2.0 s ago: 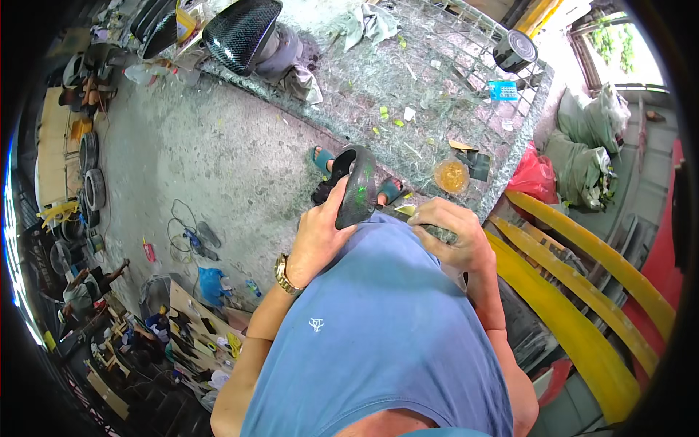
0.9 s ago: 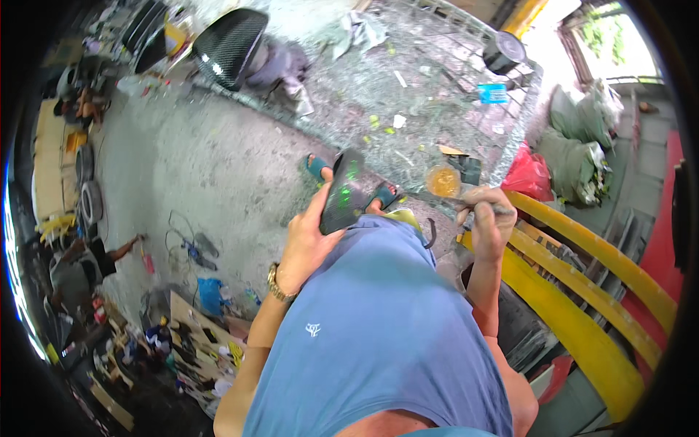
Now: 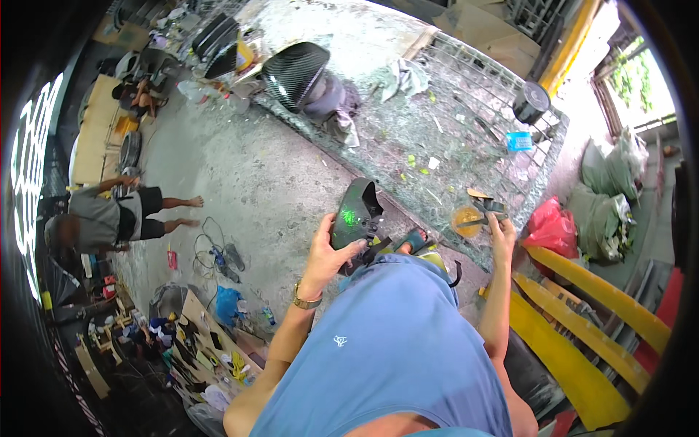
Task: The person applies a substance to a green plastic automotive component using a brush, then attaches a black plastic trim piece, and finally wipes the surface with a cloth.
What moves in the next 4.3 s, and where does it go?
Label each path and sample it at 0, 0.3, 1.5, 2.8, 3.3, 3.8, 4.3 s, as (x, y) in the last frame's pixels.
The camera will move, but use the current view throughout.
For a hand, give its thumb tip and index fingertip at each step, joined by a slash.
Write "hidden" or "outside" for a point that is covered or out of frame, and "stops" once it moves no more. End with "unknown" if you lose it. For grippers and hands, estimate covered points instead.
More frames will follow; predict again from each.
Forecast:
black ring-shaped plastic trim with green flecks: (357, 216) (351, 214) (213, 201) (150, 236) (149, 264) (165, 294) (163, 311)
left hand: (365, 241)/(349, 217) (361, 239)/(346, 216) (222, 205)/(216, 202) (150, 226)/(151, 237) (147, 255)/(151, 265) (160, 284)/(167, 293) (157, 301)/(165, 311)
right hand: (491, 213)/(489, 214) (495, 215)/(492, 215) (295, 165)/(304, 171) (224, 141)/(226, 141) (195, 173)/(196, 170) (178, 232)/(180, 230) (189, 285)/(193, 282)

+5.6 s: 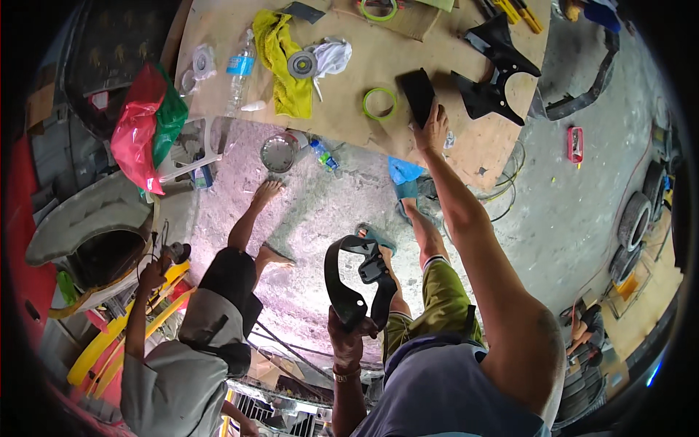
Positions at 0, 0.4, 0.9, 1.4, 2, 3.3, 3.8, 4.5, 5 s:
black ring-shaped plastic trim with green flecks: (358, 282) (358, 280) (285, 280) (237, 303) (243, 293) (256, 352) (284, 305) (276, 267) (281, 269)
black smartphone: (418, 97) (414, 97) (414, 97) (414, 97) (414, 97) (414, 97) (419, 98) (399, 110) (383, 114)
yellow-green masking tape roll: (379, 104) (381, 98) (376, 279) (299, 333) (367, 228) (371, 114) stops
small piece of yellow-green tape: hidden hidden hidden hidden (283, 303) (266, 348) (280, 311) (274, 286) (276, 286)
left hand: (368, 318)/(351, 303) (363, 320)/(360, 296) (333, 309)/(316, 284) (277, 329)/(269, 313) (281, 311)/(272, 296) (263, 358)/(255, 349) (276, 317)/(273, 311) (267, 290)/(263, 280) (268, 292)/(264, 281)
right hand: (414, 121)/(437, 96) (382, 114)/(377, 100) (378, 304)/(366, 291) (285, 357)/(284, 351) (365, 245)/(369, 230) (331, 240)/(335, 241) (417, 125)/(441, 112) (392, 136)/(418, 118) (374, 136)/(402, 120)

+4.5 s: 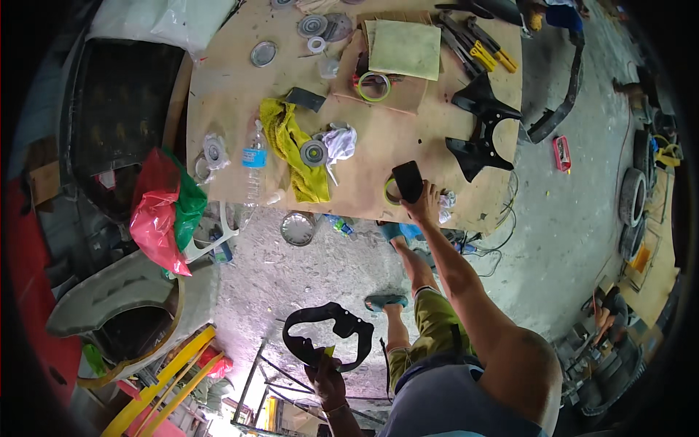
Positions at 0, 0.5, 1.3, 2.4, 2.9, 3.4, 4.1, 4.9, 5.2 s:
black ring-shaped plastic trim with green flecks: (328, 336) (331, 337) (332, 325) (347, 298) (348, 294) (338, 310) outside outside outside
black smartphone: (408, 182) (395, 187) (388, 188) (388, 188) (388, 188) (388, 188) (388, 188) hidden hidden
small piece of yellow-green tape: (329, 352) (329, 351) (332, 341) (350, 316) (351, 313) (354, 321) outside outside outside
left hand: (323, 356)/(318, 348) (324, 357)/(318, 349) (328, 346)/(322, 339) (345, 318)/(331, 308) (347, 315)/(335, 306) (348, 325)/(343, 319) outside outside outside
right hand: (403, 202)/(424, 181) (387, 203)/(410, 184) (419, 293)/(425, 274) (410, 292)/(411, 284) (411, 291)/(413, 285) (418, 285)/(418, 278) outside/(320, 433) outside outside

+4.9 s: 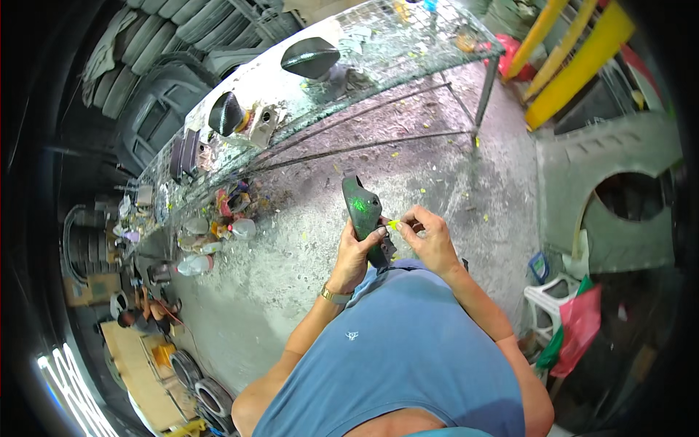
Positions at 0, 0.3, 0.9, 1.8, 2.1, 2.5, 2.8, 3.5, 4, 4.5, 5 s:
black ring-shaped plastic trim with green flecks: (365, 216) (359, 187) (320, 143) (345, 103) (371, 95) (378, 98) stops
small piece of yellow-green tape: (393, 225) (391, 192) (347, 141) (321, 89) (337, 86) (397, 71) (401, 83) (392, 83) (390, 68) (380, 78) (385, 80)
left hand: (384, 230)/(374, 213) (371, 194)/(364, 185) (340, 145)/(330, 141) (350, 120)/(334, 105) (386, 99)/(375, 102) (397, 98)/(380, 101) (387, 90)/(365, 95) (394, 97)/(392, 97) (383, 93)/(366, 97) (374, 98)/(372, 98) (375, 96)/(358, 98)
right hand: (400, 226)/(405, 224) (399, 185)/(399, 188) (362, 130)/(354, 115) (337, 87)/(329, 90) (351, 86)/(342, 84) (398, 64)/(397, 69) (403, 75)/(405, 80) (404, 61)/(395, 57) (398, 63)/(396, 63) (381, 70)/(384, 76) (387, 72)/(389, 77)

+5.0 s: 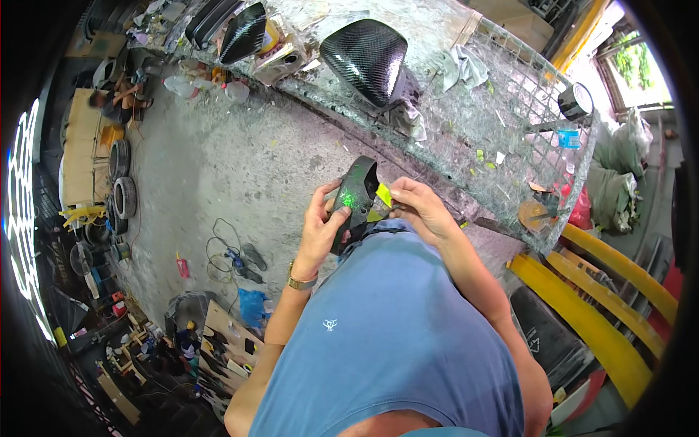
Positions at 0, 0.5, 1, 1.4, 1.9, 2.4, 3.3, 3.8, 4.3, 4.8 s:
black ring-shaped plastic trim with green flecks: (355, 201) (367, 206) (344, 201) (330, 190) (312, 171) (345, 185) (491, 206) (501, 195) (506, 197) (506, 199)
thin flat metal applicator stick: (548, 215) (548, 215) (548, 215) (548, 215) (548, 215) (548, 215) (557, 230) (559, 236) (577, 235) (556, 231)
small piece of yellow-green tape: (383, 194) (373, 156) (417, 165) (372, 203) (326, 206) (338, 227) (479, 256) (490, 244) stops
left hand: (349, 205)/(341, 180) (366, 176)/(367, 170) (339, 201)/(349, 190) (338, 205)/(336, 183) (332, 191)/(311, 166) (348, 211)/(336, 181) (492, 243)/(487, 213) (503, 236)/(499, 201) (508, 232)/(503, 183) (505, 236)/(499, 185)
right hand: (396, 191)/(393, 193) (385, 197)/(382, 163) (426, 163)/(423, 165) (386, 196)/(385, 202) (327, 203)/(339, 207) (496, 214)/(493, 215) (543, 226)/(544, 224) (555, 234)/(551, 234) (583, 234)/(576, 233) (547, 234)/(547, 230)

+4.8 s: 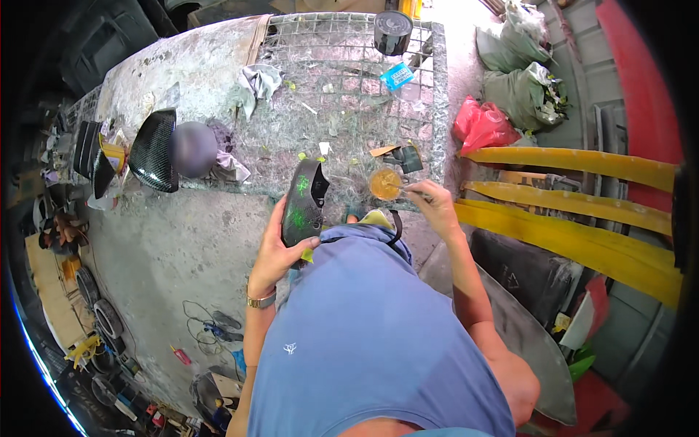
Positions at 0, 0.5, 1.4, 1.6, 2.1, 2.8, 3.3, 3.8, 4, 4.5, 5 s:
black ring-shaped plastic trim with green flecks: (305, 203) (316, 205) (317, 205) (314, 206) (321, 205) stops
thin flat metal applicator stick: (410, 190) (405, 197) (419, 188) (434, 193) (399, 206) (387, 211) (383, 211) (385, 211) (384, 211) (383, 212) (370, 242)
small piece of yellow-green tape: (307, 256) (320, 254) (324, 254) (322, 254) (326, 254) stops
left hand: (319, 241)/(295, 192) (332, 240)/(309, 189) (334, 242)/(312, 192) (332, 241)/(311, 191) (338, 242)/(315, 190) stops
right hand: (413, 193)/(412, 189) (403, 201)/(402, 195) (419, 185)/(419, 187) (436, 180)/(433, 185) (414, 191)/(405, 195) (400, 198)/(395, 201) (395, 199)/(390, 202) (396, 200)/(391, 201) (396, 200)/(390, 200) (393, 202)/(388, 201) (371, 241)/(370, 235)

